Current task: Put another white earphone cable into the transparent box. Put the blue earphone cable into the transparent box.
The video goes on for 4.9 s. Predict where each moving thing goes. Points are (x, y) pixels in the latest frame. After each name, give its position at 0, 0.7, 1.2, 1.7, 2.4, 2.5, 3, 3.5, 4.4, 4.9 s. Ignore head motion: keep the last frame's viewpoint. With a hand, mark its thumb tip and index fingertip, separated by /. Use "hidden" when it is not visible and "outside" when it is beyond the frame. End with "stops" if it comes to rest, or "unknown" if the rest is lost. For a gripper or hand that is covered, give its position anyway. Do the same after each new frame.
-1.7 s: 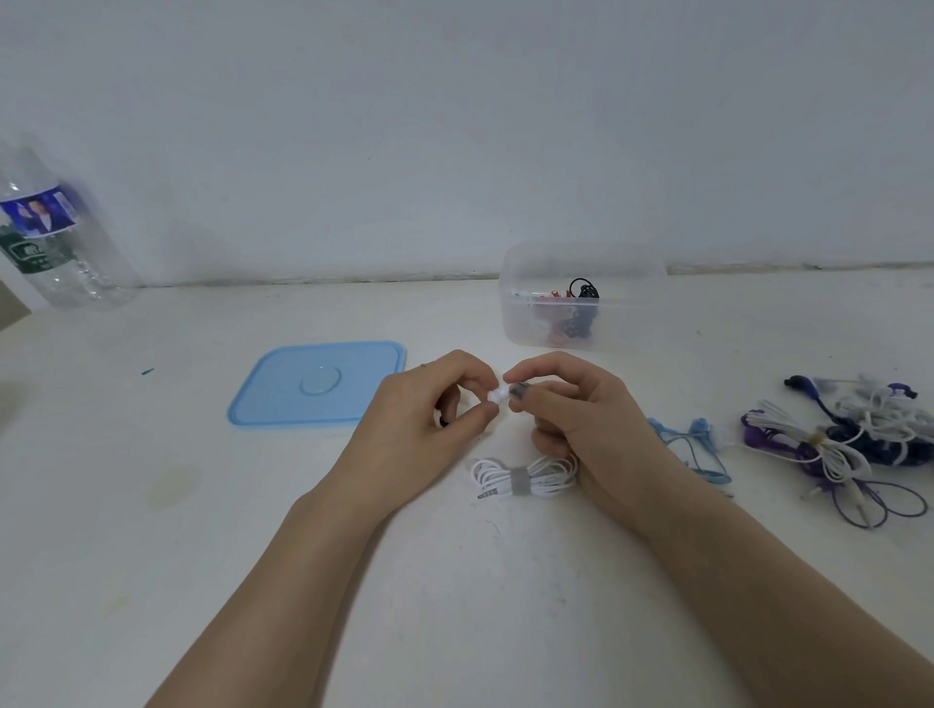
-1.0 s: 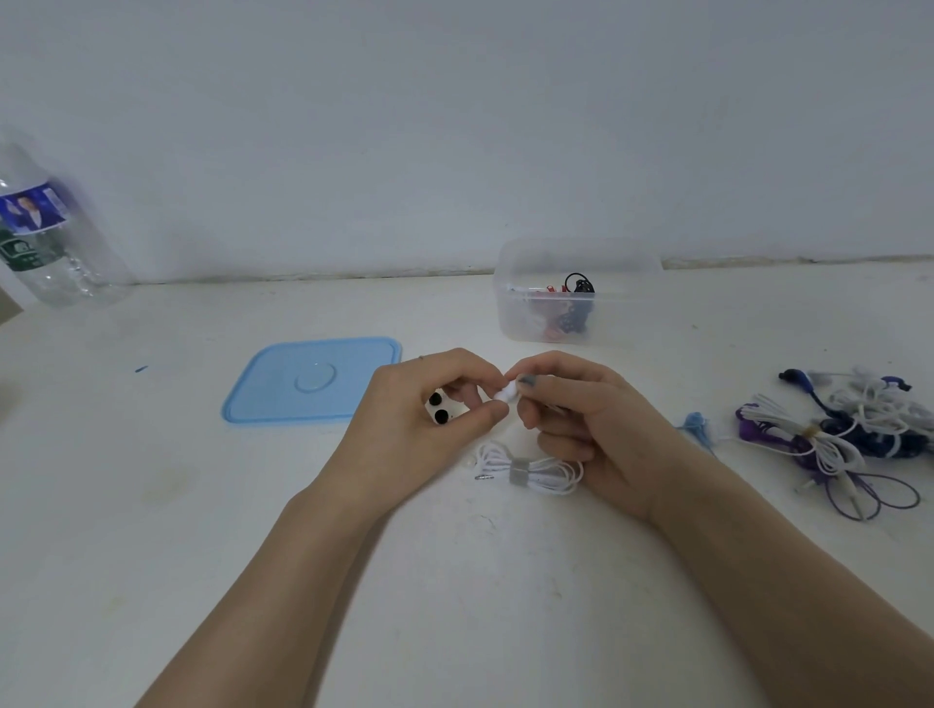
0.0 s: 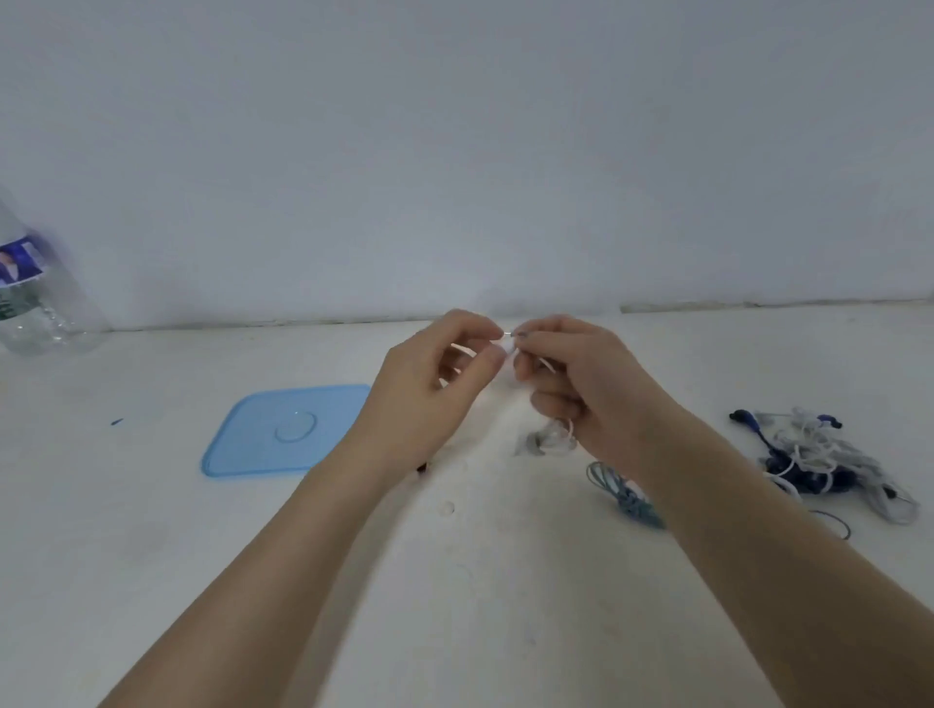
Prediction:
white earphone cable: (547, 434) (543, 334) stops
light blue earphone cable: (628, 496) (628, 496) (628, 496) (614, 476) (565, 457) (560, 456) (552, 430) (549, 429) (531, 469) (531, 472)
left hand: (497, 345)/(502, 341) (515, 307)/(525, 298) (532, 400)/(537, 406) (509, 445)/(549, 412) (509, 454)/(522, 422) (525, 461)/(535, 434) (504, 456)/(498, 472) (508, 454)/(494, 465) (469, 411)/(479, 415) (474, 412)/(471, 398)
right hand: (520, 344)/(515, 339) (553, 315)/(533, 317) (619, 441)/(631, 431) (586, 438)/(582, 438) (534, 392)/(554, 397) (533, 390)/(545, 391) (540, 372)/(545, 373) (533, 362)/(567, 370) (480, 424)/(479, 424) (488, 413)/(486, 428)

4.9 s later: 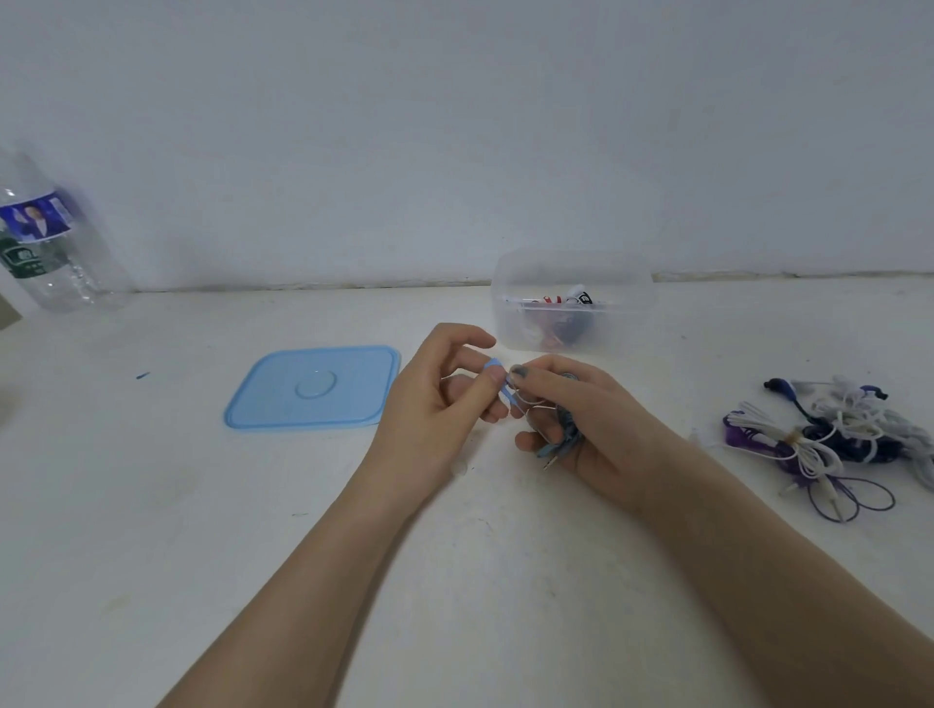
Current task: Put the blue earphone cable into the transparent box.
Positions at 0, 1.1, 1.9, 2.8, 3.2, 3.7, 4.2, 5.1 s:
light blue earphone cable: (556, 425) (560, 398) (553, 398) (554, 399) (547, 402) (548, 401) (554, 399) (557, 399)
left hand: (496, 369)/(494, 354) (410, 383)/(445, 368) (466, 393)/(472, 395) (479, 427)/(475, 424) (480, 396)/(481, 397) (479, 404)/(490, 390) (500, 378)/(508, 382) (496, 393)/(501, 392)
right hand: (510, 371)/(508, 387) (519, 376)/(513, 378) (514, 380)/(511, 377) (518, 383)/(507, 379) (509, 389)/(502, 388) stops

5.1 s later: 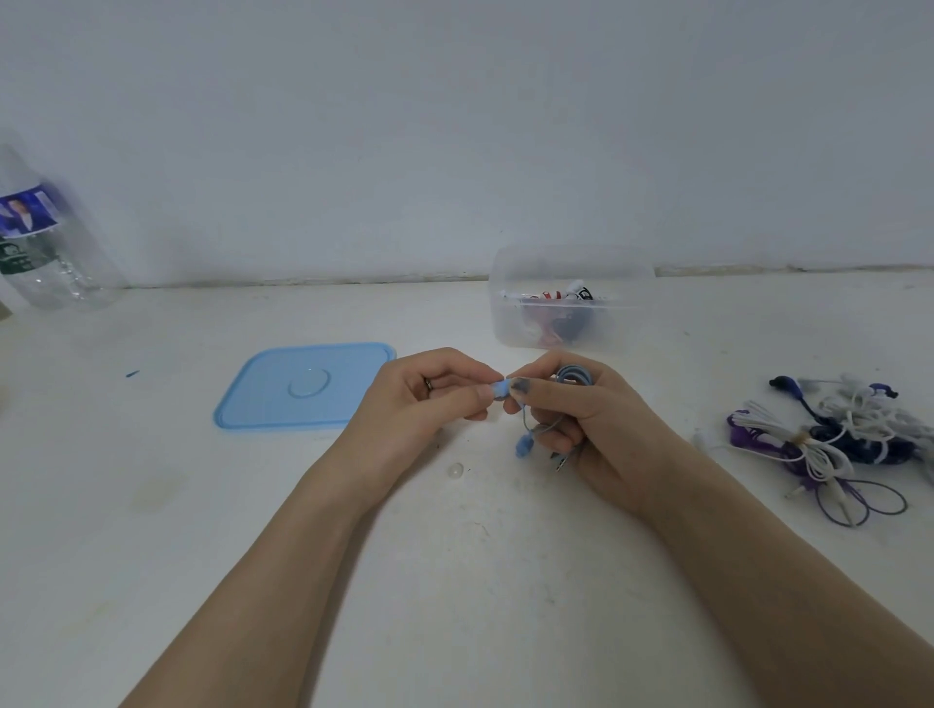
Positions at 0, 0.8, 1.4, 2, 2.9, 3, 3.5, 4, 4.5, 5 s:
right hand: (510, 391)/(510, 395) (516, 388)/(509, 385) (511, 383)/(509, 386) (512, 379)/(517, 378) stops

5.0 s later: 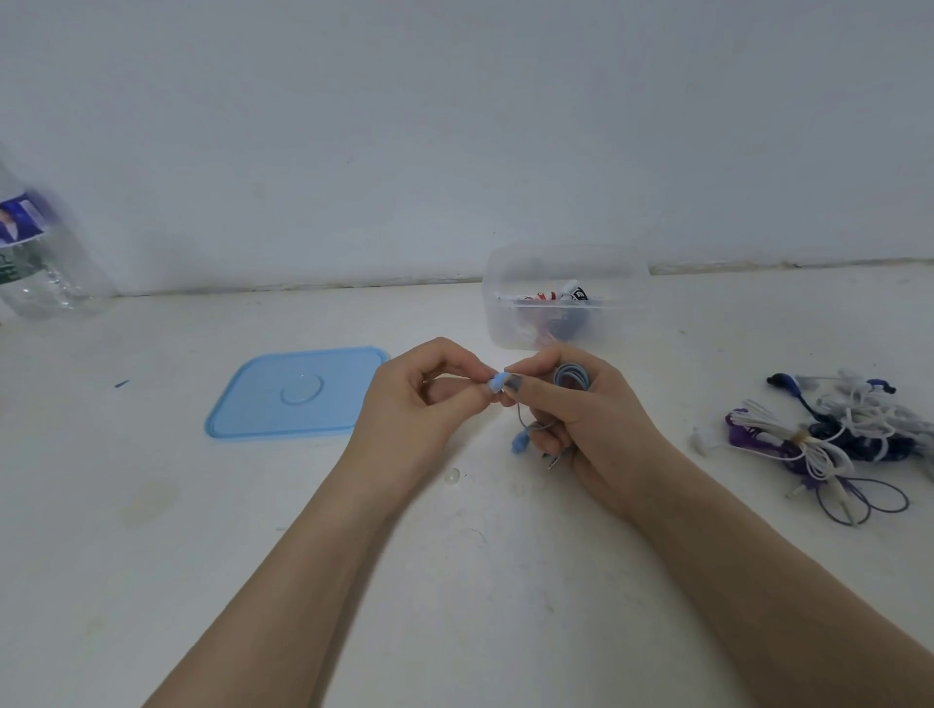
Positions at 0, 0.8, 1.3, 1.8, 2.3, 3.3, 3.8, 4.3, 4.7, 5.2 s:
left hand: (495, 387)/(484, 388) (496, 388)/(494, 379) (491, 382)/(488, 378) (484, 388)/(481, 377) (482, 393)/(482, 382) (495, 391)/(488, 387) (495, 390)/(490, 387) (493, 379)/(494, 381) (487, 374)/(484, 388) (484, 372)/(496, 373)
right hand: (507, 383)/(512, 383) (505, 379)/(504, 368) (503, 376)/(509, 373) (511, 377)/(514, 377) (503, 376)/(512, 379) (506, 386)/(502, 383) (505, 387)/(517, 400) (504, 377)/(524, 395) (504, 379)/(497, 394) (506, 371)/(493, 382)

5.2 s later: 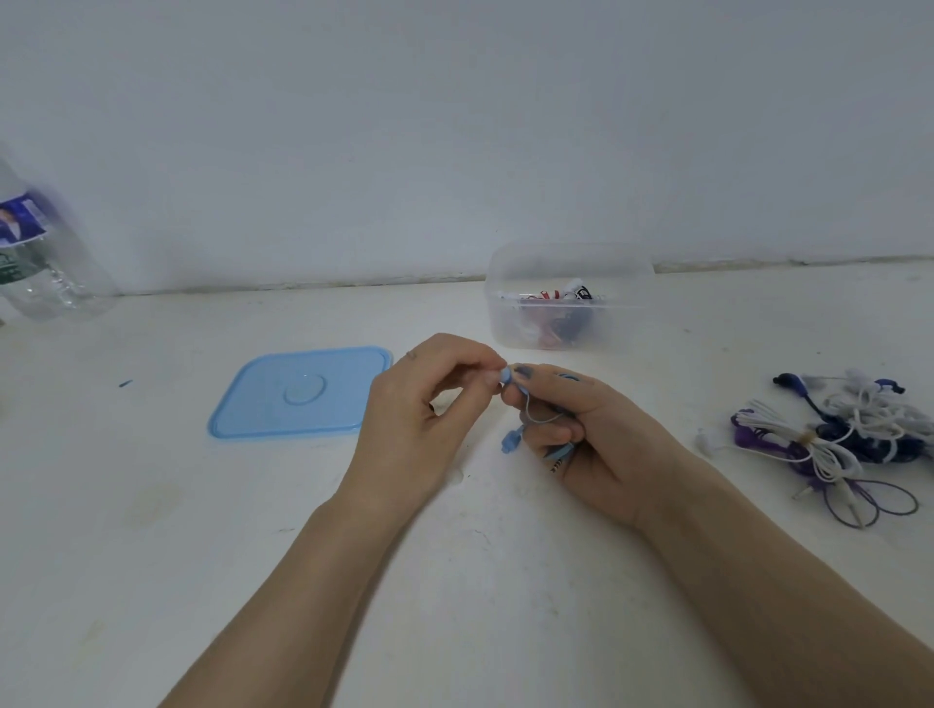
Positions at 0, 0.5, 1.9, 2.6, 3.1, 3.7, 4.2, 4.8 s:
left hand: (487, 373)/(500, 373) (485, 384)/(489, 389) (478, 373)/(485, 391) (502, 373)/(498, 373) (499, 375)/(499, 367) (478, 380)/(492, 370) (488, 381)/(483, 377) (491, 383)/(483, 389)
right hand: (510, 371)/(497, 383) (508, 376)/(510, 388) (507, 370)/(499, 380) (510, 369)/(506, 384) (507, 373)/(496, 381) (505, 375)/(509, 363) (505, 381)/(510, 381) (504, 386)/(509, 385)

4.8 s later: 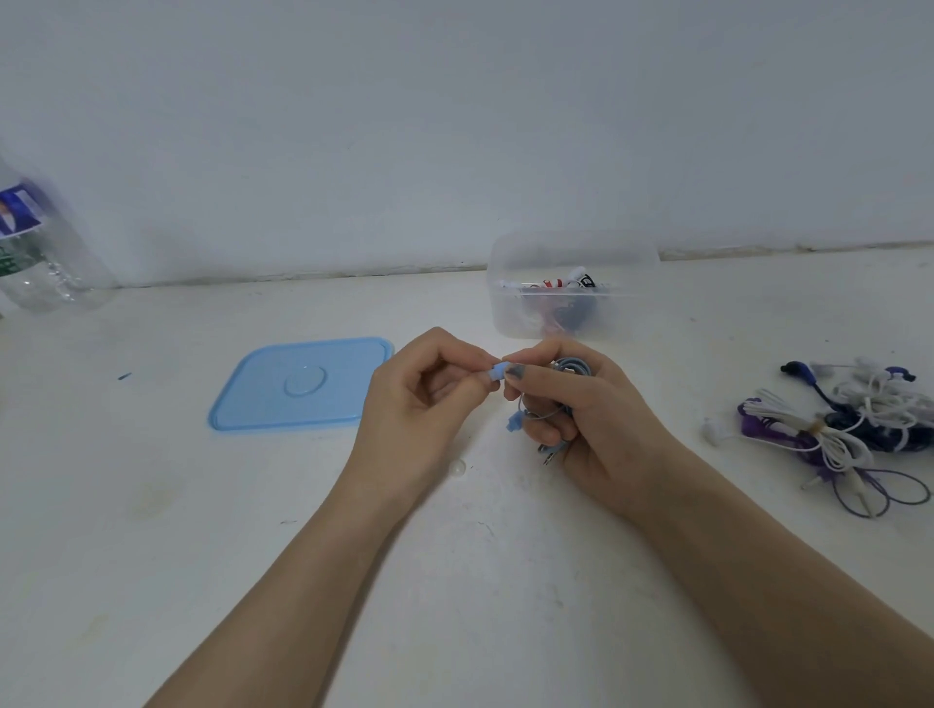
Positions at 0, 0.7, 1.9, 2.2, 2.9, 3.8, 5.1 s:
left hand: (493, 373)/(486, 379) (490, 371)/(502, 369) (497, 374)/(507, 364) (499, 374)/(503, 364) (503, 371)/(503, 369) (499, 363)/(509, 355) (482, 373)/(495, 370)
right hand: (506, 377)/(511, 375) (514, 369)/(503, 370) (514, 353)/(517, 369) (515, 351)/(513, 370) (516, 348)/(529, 370) (513, 351)/(506, 365) (513, 361)/(512, 374)

